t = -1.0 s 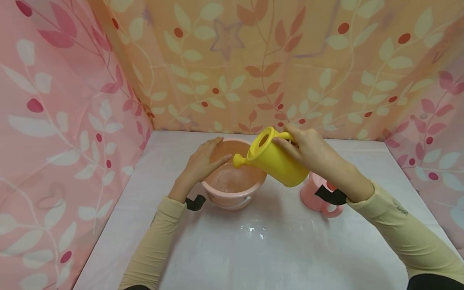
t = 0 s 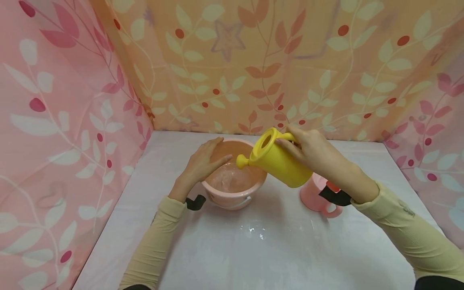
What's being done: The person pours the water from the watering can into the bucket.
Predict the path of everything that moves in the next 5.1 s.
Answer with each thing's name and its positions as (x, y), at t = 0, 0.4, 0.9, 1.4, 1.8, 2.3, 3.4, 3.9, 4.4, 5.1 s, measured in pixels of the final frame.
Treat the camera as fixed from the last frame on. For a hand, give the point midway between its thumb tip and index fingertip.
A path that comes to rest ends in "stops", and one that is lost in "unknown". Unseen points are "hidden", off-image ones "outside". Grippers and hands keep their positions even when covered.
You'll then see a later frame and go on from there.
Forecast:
right hand: (283, 146) (285, 146) (286, 146) (287, 145) (286, 145) (285, 145) (282, 145) (283, 145) (286, 146) (293, 149)

